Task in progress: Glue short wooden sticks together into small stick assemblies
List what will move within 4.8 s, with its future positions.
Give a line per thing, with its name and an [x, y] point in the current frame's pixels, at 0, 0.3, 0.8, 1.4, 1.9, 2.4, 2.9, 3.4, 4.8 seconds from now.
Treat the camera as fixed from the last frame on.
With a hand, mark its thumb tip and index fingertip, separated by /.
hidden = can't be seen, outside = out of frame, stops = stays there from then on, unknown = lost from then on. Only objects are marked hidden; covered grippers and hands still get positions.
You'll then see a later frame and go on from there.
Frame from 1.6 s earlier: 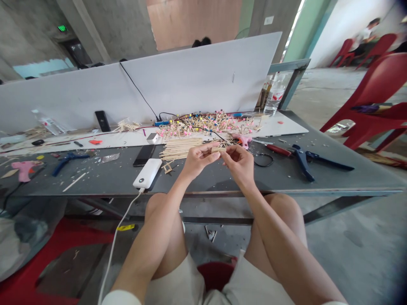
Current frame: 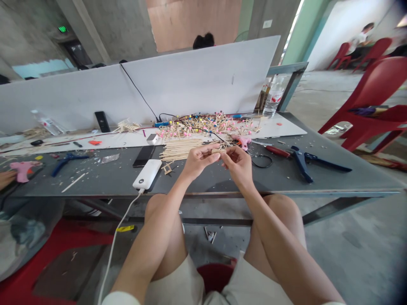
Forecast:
left hand: [220, 157]/[221, 146] [219, 156]/[220, 146] [219, 155]/[220, 146] [219, 155]/[221, 147] [220, 157]/[221, 146] [219, 155]/[220, 147] [220, 157]/[220, 147] [217, 154]/[220, 146] [219, 155]/[216, 161]

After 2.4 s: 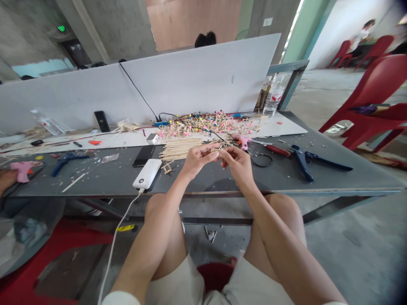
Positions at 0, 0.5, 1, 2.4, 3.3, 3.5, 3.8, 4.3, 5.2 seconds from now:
left hand: [219, 155]/[220, 146] [220, 156]/[220, 147] [217, 154]/[219, 146] [219, 154]/[216, 160] stops

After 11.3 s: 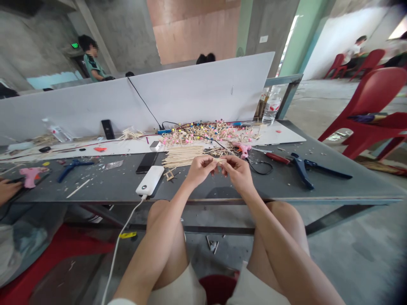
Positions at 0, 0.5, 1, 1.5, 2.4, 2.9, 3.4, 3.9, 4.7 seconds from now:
right hand: [220, 161]/[219, 161] [220, 161]/[218, 160] [221, 162]/[219, 159] [225, 163]/[229, 156] [221, 163]/[221, 156] [222, 164]/[219, 156] [221, 165]/[218, 157] stops

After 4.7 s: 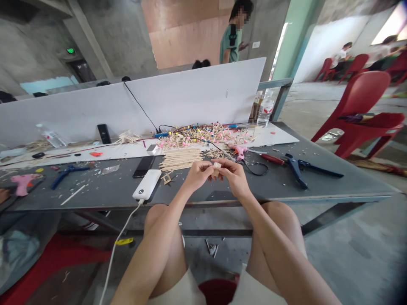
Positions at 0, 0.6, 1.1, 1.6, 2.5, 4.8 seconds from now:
small solid wooden stick panel: [216, 169] [216, 168] [214, 167] [210, 170] [206, 183] [206, 183]
small open wooden stick frame: [167, 179] [167, 179] [167, 179] [167, 179] [167, 179] [202, 168]
left hand: [217, 167]/[216, 177] [217, 166]/[216, 176] [216, 164]/[215, 173] [209, 168]/[210, 176] [186, 165]/[188, 164] [202, 165]/[201, 171]
right hand: [218, 168]/[212, 162] [217, 167]/[212, 162] [216, 164]/[213, 160] [211, 168]/[211, 168] [224, 168]/[223, 173] [218, 137]/[219, 136]

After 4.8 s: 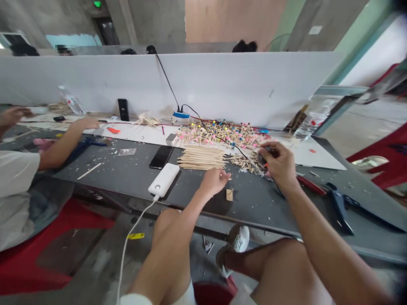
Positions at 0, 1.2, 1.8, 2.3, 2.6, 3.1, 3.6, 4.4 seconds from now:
small open wooden stick frame: [227, 177] [223, 189] [223, 189] [223, 189] [223, 189] [223, 189] [223, 189] hidden
small clear plastic bag: [263, 156] [227, 172] [221, 170] [210, 168] [214, 168] [231, 173] [218, 169] hidden
left hand: [229, 175]/[226, 180] [223, 170]/[223, 164] [213, 162]/[211, 171] [210, 161]/[210, 168] [215, 161]/[213, 168] [229, 171]/[225, 172] [218, 164]/[214, 168] [214, 167]/[217, 165]
right hand: [260, 149]/[260, 146] [243, 168]/[245, 161] [238, 167]/[233, 170] [246, 169]/[244, 174] [256, 172]/[255, 175] [240, 169]/[234, 163] [233, 176]/[231, 169] [220, 174]/[216, 173]

